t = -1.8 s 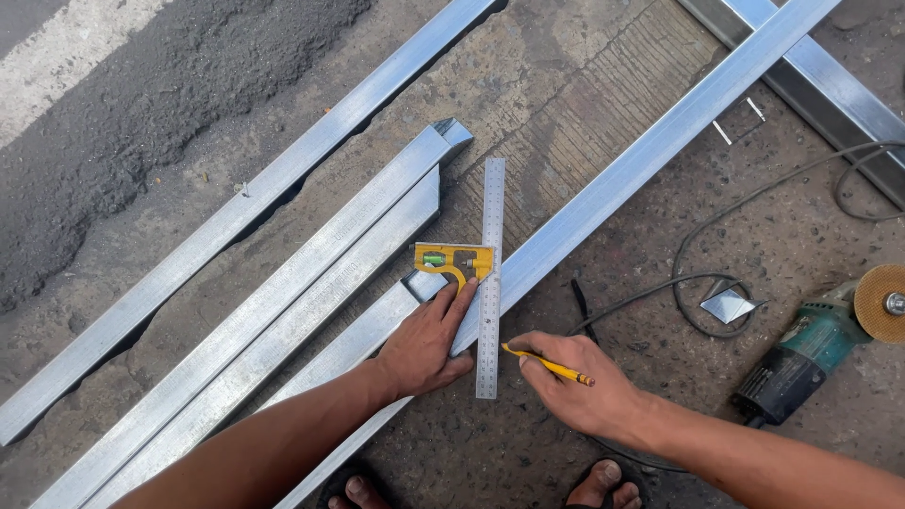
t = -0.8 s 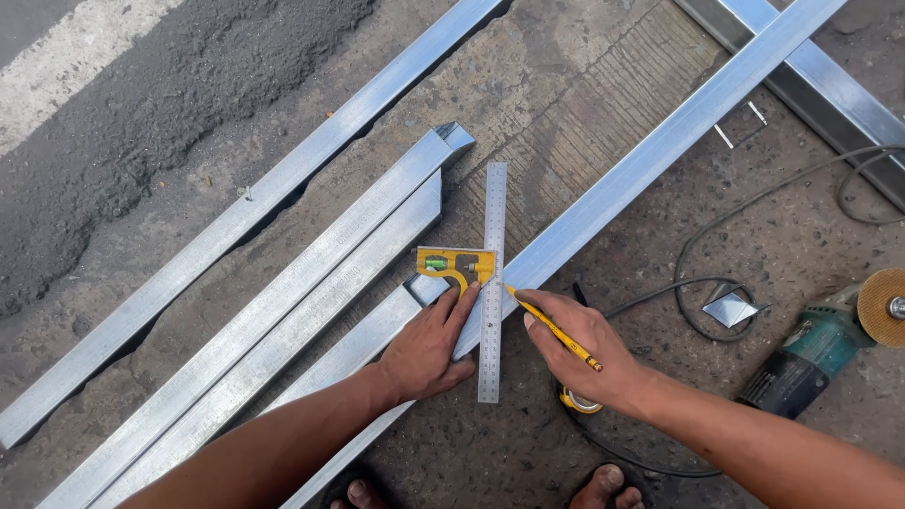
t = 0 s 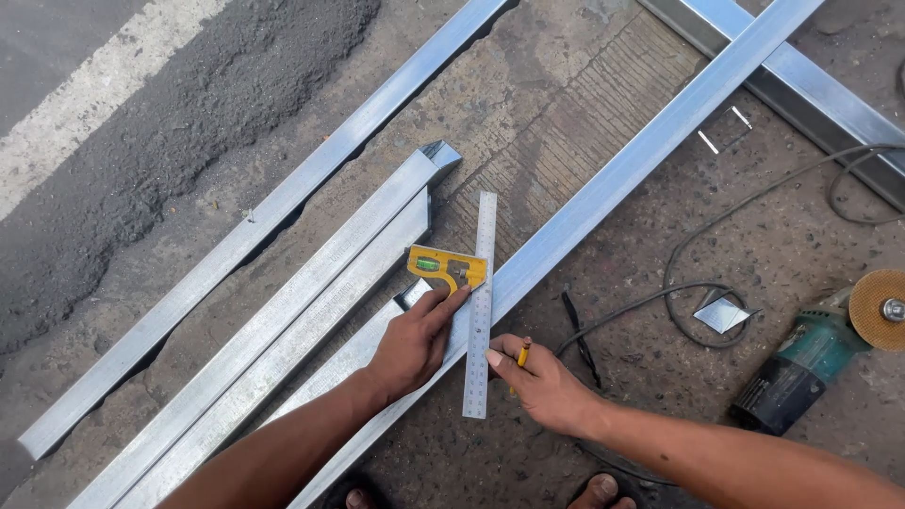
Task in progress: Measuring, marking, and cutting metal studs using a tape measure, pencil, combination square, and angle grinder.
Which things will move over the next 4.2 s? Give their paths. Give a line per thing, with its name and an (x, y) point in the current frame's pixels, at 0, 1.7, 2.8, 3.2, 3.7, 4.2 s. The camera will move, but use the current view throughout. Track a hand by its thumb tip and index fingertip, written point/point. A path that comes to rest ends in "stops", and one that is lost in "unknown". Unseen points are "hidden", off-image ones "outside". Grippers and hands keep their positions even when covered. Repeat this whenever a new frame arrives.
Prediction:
yellow combination square with steel ruler: (475, 283) outside stops
yellow pencil: (522, 361) outside stops
teal angle grinder: (816, 349) (816, 349) (739, 337) (718, 346) (662, 352) (621, 416)
long galvanized metal stud: (554, 240) (554, 240) (554, 240) (554, 240) (554, 240) (577, 234)
short galvanized metal stud with notched end: (337, 370) (331, 384) (301, 398) stops
left hand: (448, 325)/(466, 288) (385, 361)/(380, 334) (651, 489)/(671, 381) (619, 444)/(630, 360) (571, 455)/(555, 383) (431, 411)/(426, 348)
right hand: (492, 354)/(480, 363) outside (684, 402)/(692, 385) (702, 375)/(677, 346) (615, 377)/(629, 371) (591, 437)/(613, 406)

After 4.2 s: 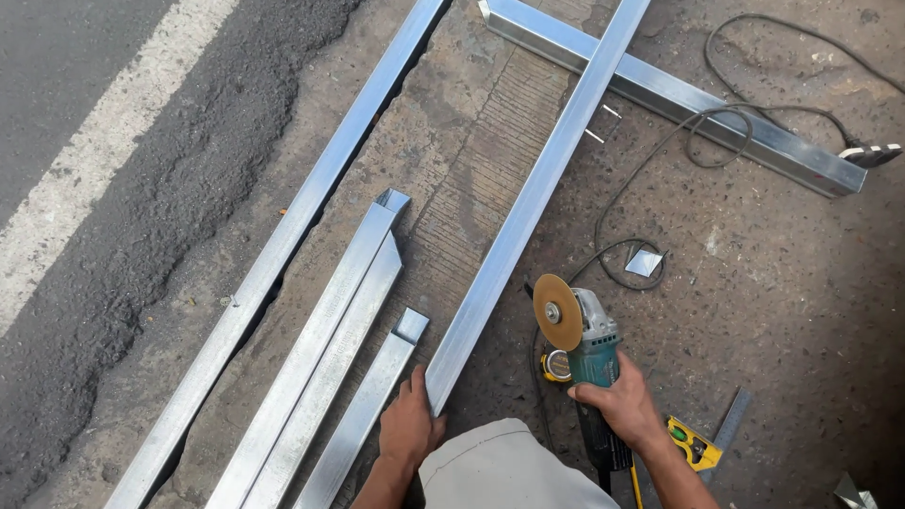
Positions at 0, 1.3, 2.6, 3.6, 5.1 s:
teal angle grinder: (594, 365) (579, 379) (605, 359) (579, 382) (580, 374)
left hand: (446, 416)/(424, 365) (457, 402)/(437, 356) (466, 375)/(447, 343) (472, 364)/(449, 341) (470, 365)/(450, 340)
right hand: (575, 385)/(583, 357) (545, 400)/(587, 354) (565, 388)/(582, 367) (546, 414)/(563, 392) (541, 412)/(559, 387)

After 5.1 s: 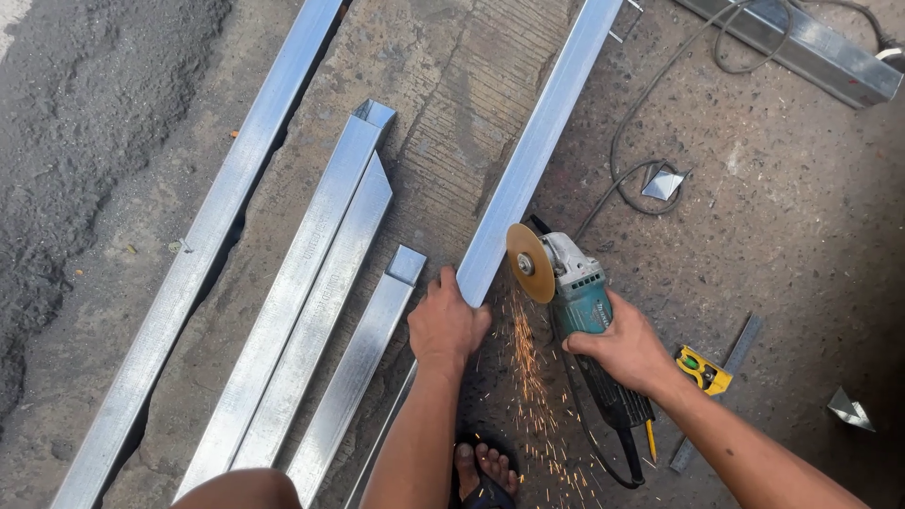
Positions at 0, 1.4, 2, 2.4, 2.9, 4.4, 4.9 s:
teal angle grinder: (585, 311) (579, 288) (577, 281) (574, 273) (571, 268) (565, 249) (561, 241)
right hand: (565, 354)/(581, 327) (556, 331)/(577, 308) (552, 326)/(573, 302) (550, 319)/(572, 293) (551, 315)/(570, 288) (547, 291)/(566, 266) (540, 280)/(562, 254)

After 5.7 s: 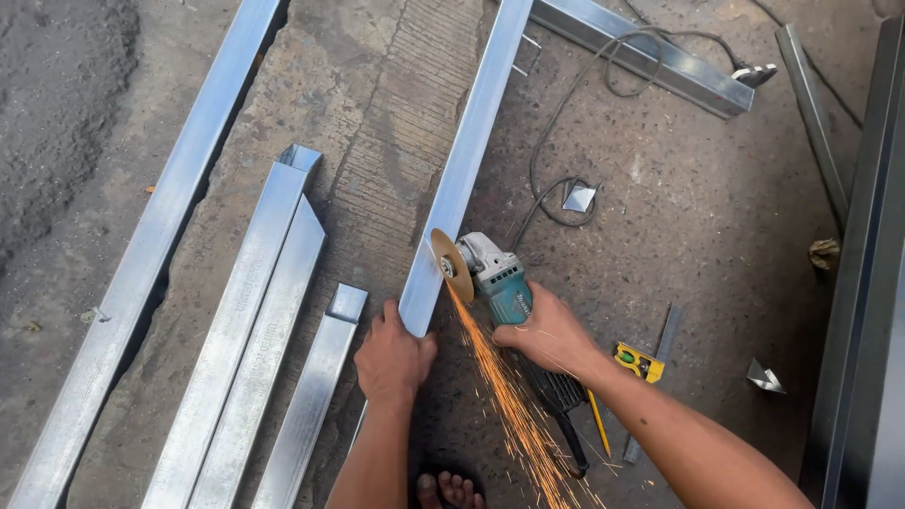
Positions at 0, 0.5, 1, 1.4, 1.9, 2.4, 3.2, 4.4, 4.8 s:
teal angle grinder: (509, 300) (509, 301) (508, 300) (504, 291) (502, 286) (499, 286) (490, 269) (521, 186) (542, 207)
long galvanized metal stud: (452, 198) (451, 196) (450, 194) (450, 196) (450, 195) (449, 196) (452, 185) (459, 198) (471, 164)
left hand: (428, 335)/(399, 310) (425, 335)/(400, 311) (423, 336)/(401, 313) (422, 336)/(400, 313) (421, 336)/(400, 313) (420, 337)/(399, 312) (425, 336)/(401, 312) (444, 341)/(402, 325) (426, 349)/(389, 332)
right hand: (490, 343)/(512, 309) (490, 342)/(509, 309) (492, 342)/(509, 311) (487, 336)/(504, 306) (484, 330)/(503, 298) (485, 326)/(502, 294) (475, 310)/(493, 283) (509, 237)/(517, 199) (544, 247)/(536, 209)

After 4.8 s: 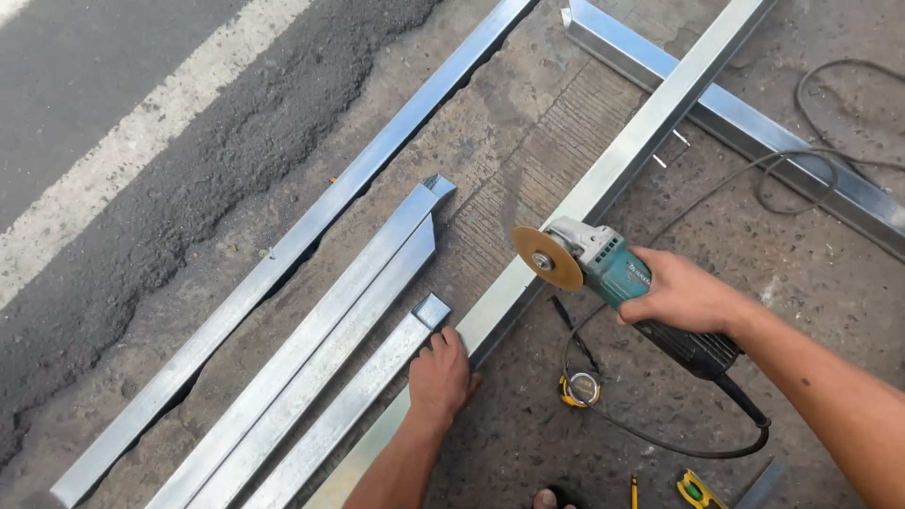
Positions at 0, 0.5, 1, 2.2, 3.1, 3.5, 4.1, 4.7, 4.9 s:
teal angle grinder: (622, 280) (631, 282) (642, 292) (630, 299) (627, 299) (626, 300) (625, 298) (621, 294) (618, 293)
long galvanized metal stud: (573, 223) (558, 222) (565, 236) (563, 236) (556, 237) (553, 235) stops
left hand: (474, 370)/(450, 342) (460, 370)/(443, 336) (459, 373)/(449, 334) (464, 371)/(452, 333) (456, 357)/(453, 334) stops
right hand: (610, 316)/(618, 281) (629, 327)/(631, 295) (643, 336)/(638, 310) (632, 339)/(627, 310) (631, 342)/(626, 315) (628, 341)/(622, 314) (622, 344)/(623, 316) (622, 325)/(614, 302) (618, 325)/(611, 300)

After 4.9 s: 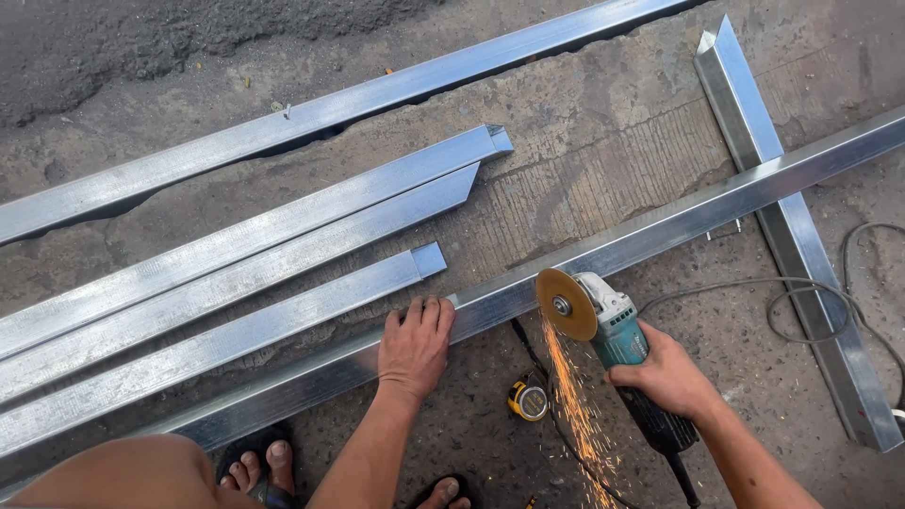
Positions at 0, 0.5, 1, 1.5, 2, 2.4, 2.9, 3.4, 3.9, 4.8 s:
teal angle grinder: (622, 346) (621, 343) (620, 338) (619, 335) (617, 328) (617, 325) (621, 328) (620, 328) (618, 326) (610, 305)
left hand: (433, 331)/(442, 304) (435, 328)/(443, 305) (437, 328)/(444, 307) (437, 331)/(445, 307) (437, 337)/(446, 305) (436, 337)/(445, 304) (435, 346)/(439, 303) stops
right hand: (608, 377)/(610, 349) (603, 382)/(620, 345) (599, 382)/(610, 354) (598, 381)/(610, 353) (597, 377)/(613, 347) (594, 371)/(610, 339) (593, 372)/(611, 336) (596, 372)/(615, 340) (592, 374)/(613, 339) (591, 349)/(608, 315)

